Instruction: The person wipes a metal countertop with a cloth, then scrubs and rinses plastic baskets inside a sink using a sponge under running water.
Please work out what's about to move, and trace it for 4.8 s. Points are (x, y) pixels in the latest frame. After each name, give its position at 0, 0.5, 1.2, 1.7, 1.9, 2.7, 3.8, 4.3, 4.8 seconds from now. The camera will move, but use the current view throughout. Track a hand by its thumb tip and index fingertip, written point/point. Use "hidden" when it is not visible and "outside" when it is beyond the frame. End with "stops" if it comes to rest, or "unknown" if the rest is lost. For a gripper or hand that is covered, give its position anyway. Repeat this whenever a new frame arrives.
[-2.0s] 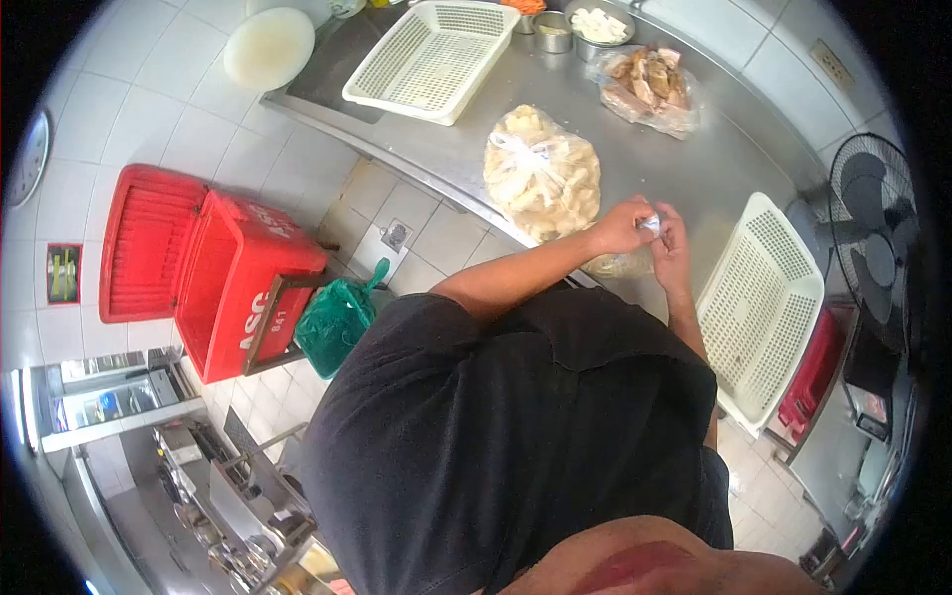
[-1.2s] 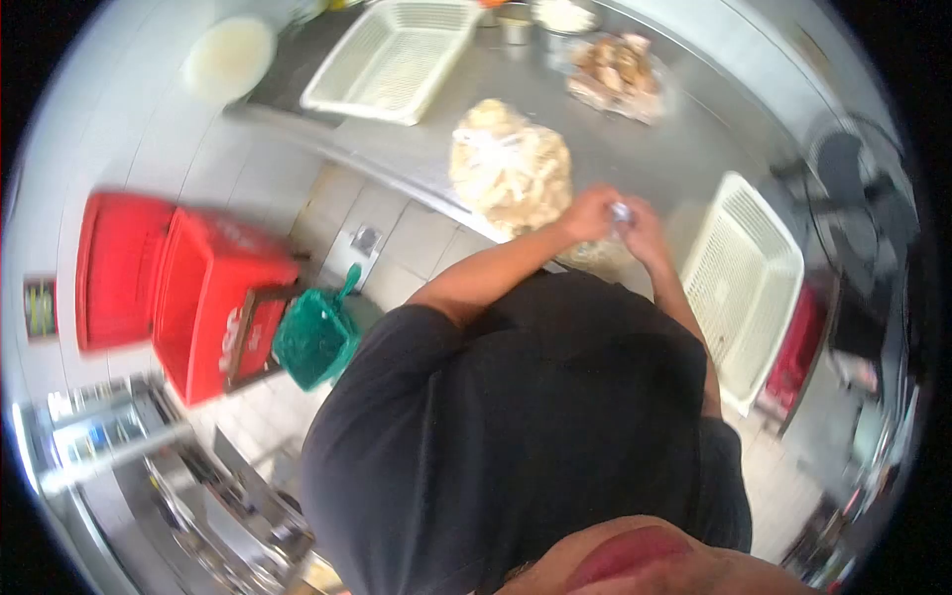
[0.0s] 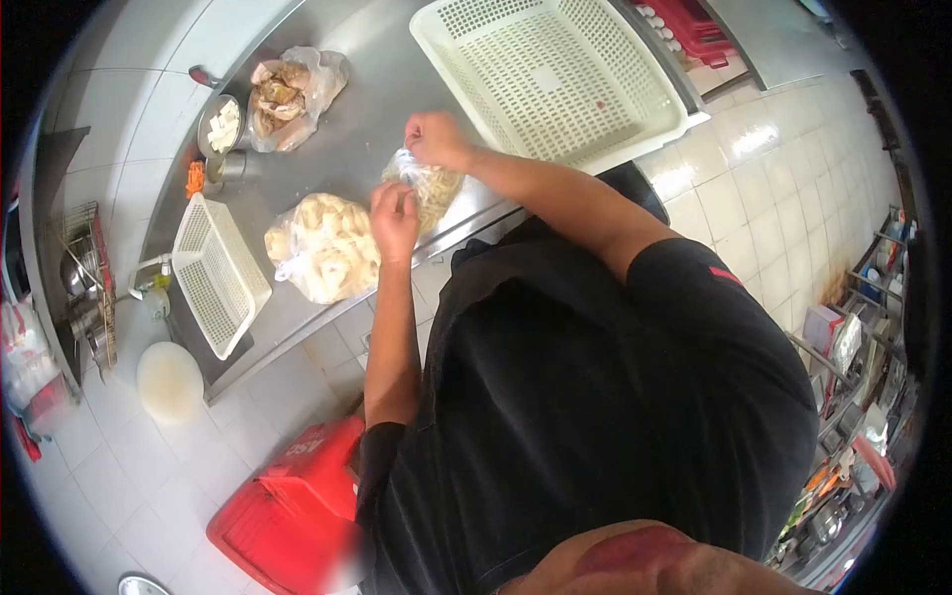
small clear bag of yellow noodles: (424, 187) (451, 168) stops
large clear bag of pale food chunks: (324, 247) (324, 247) (324, 247) (324, 247) (324, 247) (324, 247) (324, 247) (333, 240) (369, 220)
white perforated plastic basket: (547, 80) (557, 83) (373, 158) (200, 315) (198, 314) (191, 317) (198, 329) (215, 309) (204, 317)
left hand: (410, 197)/(408, 188) (428, 235)/(418, 219) (357, 352)/(345, 345) (352, 410)/(347, 406) (354, 413)/(351, 409) (290, 409)/(290, 406) (218, 375)/(221, 368) (226, 374)/(227, 370) (215, 379)/(214, 375)
right hand: (409, 143)/(404, 139) (650, 82)/(662, 71) (508, 190)/(498, 170) (226, 288)/(226, 275) (214, 287)/(217, 272) (218, 300)/(214, 286) (220, 353)/(218, 334) (262, 274)/(260, 253) (300, 261)/(298, 234)

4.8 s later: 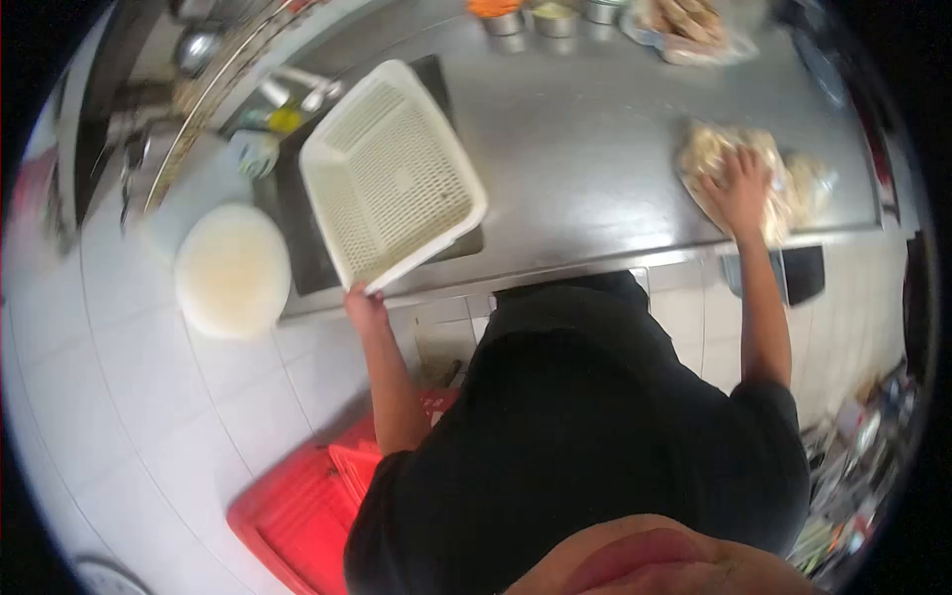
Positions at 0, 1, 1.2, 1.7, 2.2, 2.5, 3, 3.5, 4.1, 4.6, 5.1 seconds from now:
white perforated plastic basket: (393, 176) (402, 191) (410, 185) (436, 178) stops
pink cloth: hidden (700, 583) (700, 583) (700, 583) (700, 583) (700, 583) (700, 583) (700, 583) (703, 592) outside (792, 558)
left hand: (360, 282)/(358, 276) (371, 261)/(364, 250) (376, 220)/(368, 205) (676, 250)/(695, 228) (727, 307)/(738, 299) (751, 283)/(755, 275) (785, 286)/(787, 282) (802, 366)/(801, 356) (796, 365)/(796, 353) stops
right hand: (707, 175)/(726, 148) (681, 360)/(694, 347) (663, 370)/(676, 356) (714, 416)/(720, 409) (758, 429)/(763, 424) (752, 436)/(753, 432) (749, 502)/(744, 510) (730, 581)/outside (705, 594)/(708, 592) outside (792, 586)/(793, 584)

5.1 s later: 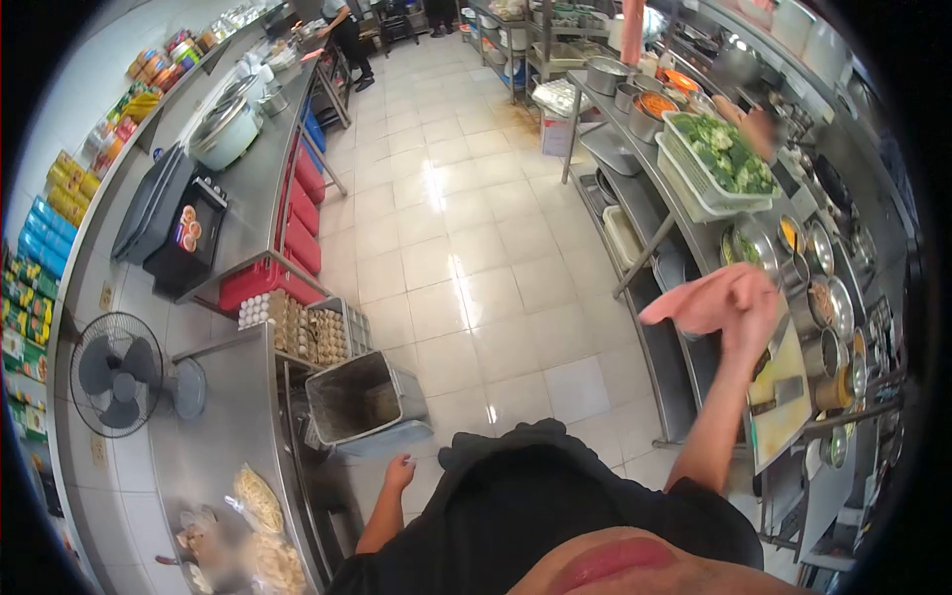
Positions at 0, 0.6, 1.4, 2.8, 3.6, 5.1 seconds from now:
pink cloth: (707, 299) (467, 304) (215, 354) (234, 395) (182, 379) (224, 407)
left hand: (412, 463)/(407, 455) (413, 518)/(413, 515) (354, 558)/(354, 557) (242, 509)/(234, 507) stops
right hand: (757, 281)/(753, 274) (453, 261)/(445, 270) (200, 339)/(200, 330) (220, 382)/(225, 377) (174, 377)/(171, 374) (214, 409)/(212, 412)

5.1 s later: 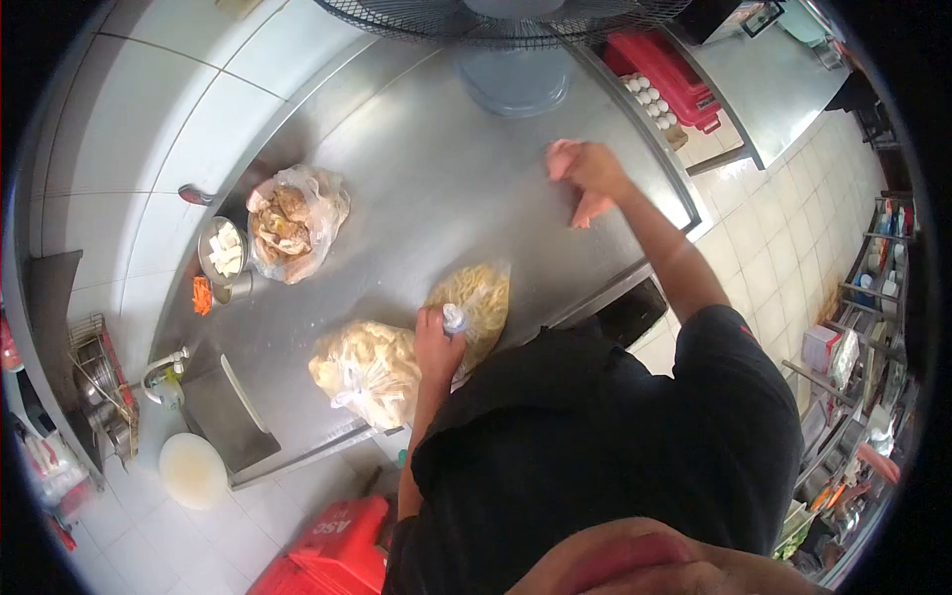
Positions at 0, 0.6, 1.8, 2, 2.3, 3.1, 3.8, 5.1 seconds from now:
small clear bag of yellow noodles: (470, 308) (470, 311) (479, 304) (481, 311) (479, 306) (473, 308) (421, 321) (494, 227)
pink cloth: (574, 178) (556, 45) (372, 64) (301, 133) (394, 66) (394, 200) (485, 240) (547, 278)
left hand: (455, 325)/(445, 308) (457, 323)/(446, 305) (447, 330)/(439, 306) (455, 334)/(444, 309) (446, 335)/(436, 305) (449, 331)/(443, 317) (400, 347)/(391, 338) (477, 218)/(470, 217)
right hand: (571, 173)/(558, 164) (552, 50)/(546, 44) (347, 73)/(350, 60) (289, 146)/(290, 135) (397, 46)/(398, 39) (417, 223)/(400, 215) (493, 255)/(477, 240) (556, 311)/(543, 289)

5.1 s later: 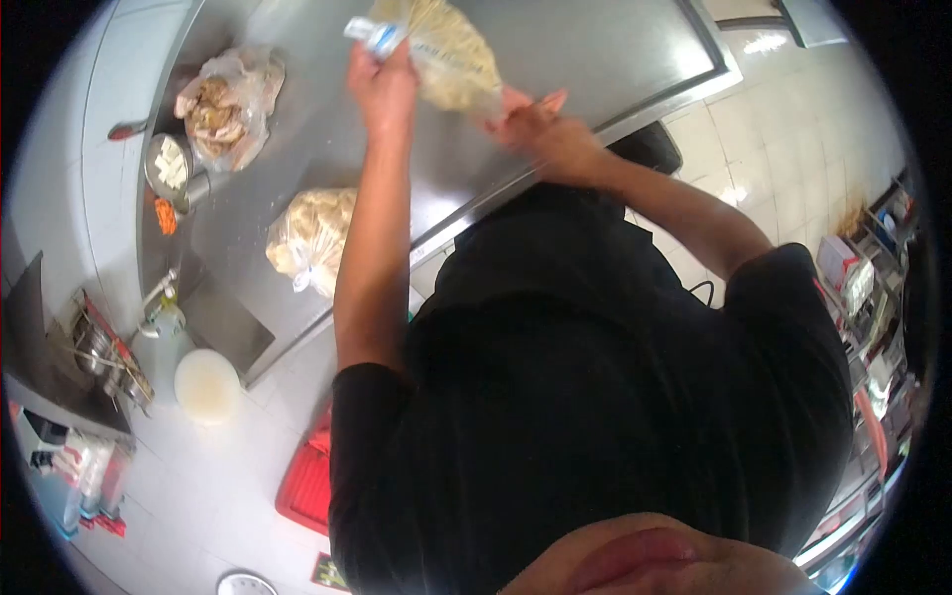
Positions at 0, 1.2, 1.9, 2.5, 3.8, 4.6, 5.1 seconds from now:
large clear bag of pale food chunks: (312, 238) (322, 265) (284, 342) (274, 355) stops
pink cloth: (524, 112) (393, 159) (257, 226) (220, 229) (255, 267) (403, 160) (268, 297)
left hand: (408, 42)/(397, 43) (322, 298)/(301, 287) (275, 366)/(270, 366) (269, 380)/(266, 379) stops
right hand: (538, 151)/(520, 125) (400, 163)/(404, 141) (263, 237)/(248, 232) (221, 232)/(207, 223) (256, 265)/(247, 265) (409, 186)/(417, 170) (270, 308)/(269, 298)

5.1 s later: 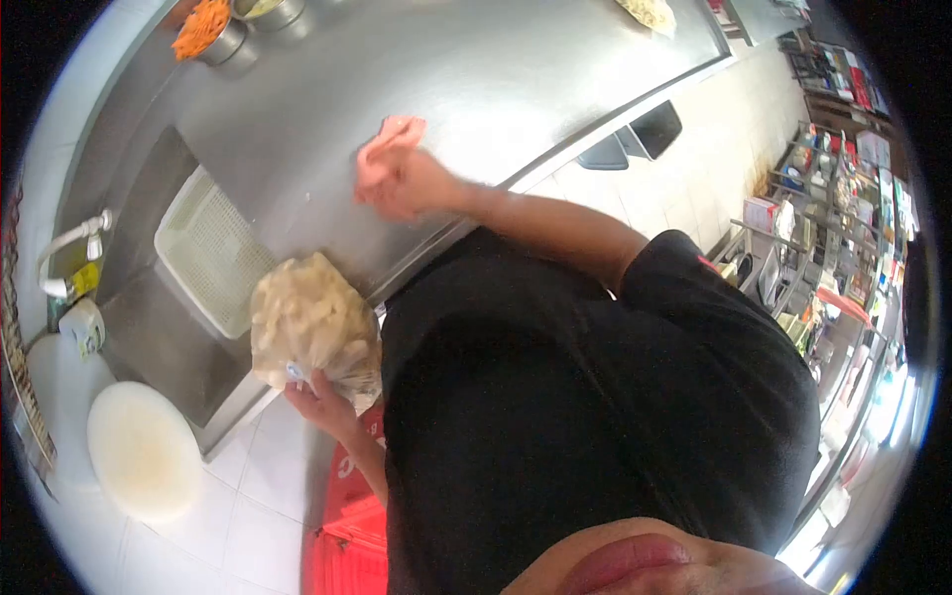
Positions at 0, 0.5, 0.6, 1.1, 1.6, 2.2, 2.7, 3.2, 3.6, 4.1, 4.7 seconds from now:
large clear bag of pale food chunks: (314, 327) (302, 323) (298, 321) (328, 243) (525, 13) (611, 23) stops
pink cloth: (387, 153) (407, 85) (381, 128) (549, 83) (559, 87) (573, 95) (533, 89) (433, 123) (207, 270) (494, 97) (263, 321)
left hand: (312, 372)/(295, 371) (282, 373)/(267, 373) (272, 374)/(257, 373) (262, 271)/(233, 255) outside (568, 44)/(559, 30) (365, 252)/(355, 241) (284, 392)/(276, 386) (260, 385)/(253, 380) (240, 373)/(235, 369) (238, 378)/(231, 375)
right hand: (386, 174)/(379, 161) (423, 99)/(406, 82) (412, 123)/(392, 112) (569, 117)/(569, 96) (569, 121)/(568, 100) (572, 121)/(569, 99) (555, 108)/(557, 82) (416, 148)/(412, 125) (209, 267)/(207, 262) (488, 102)/(478, 73) (261, 336)/(259, 328)

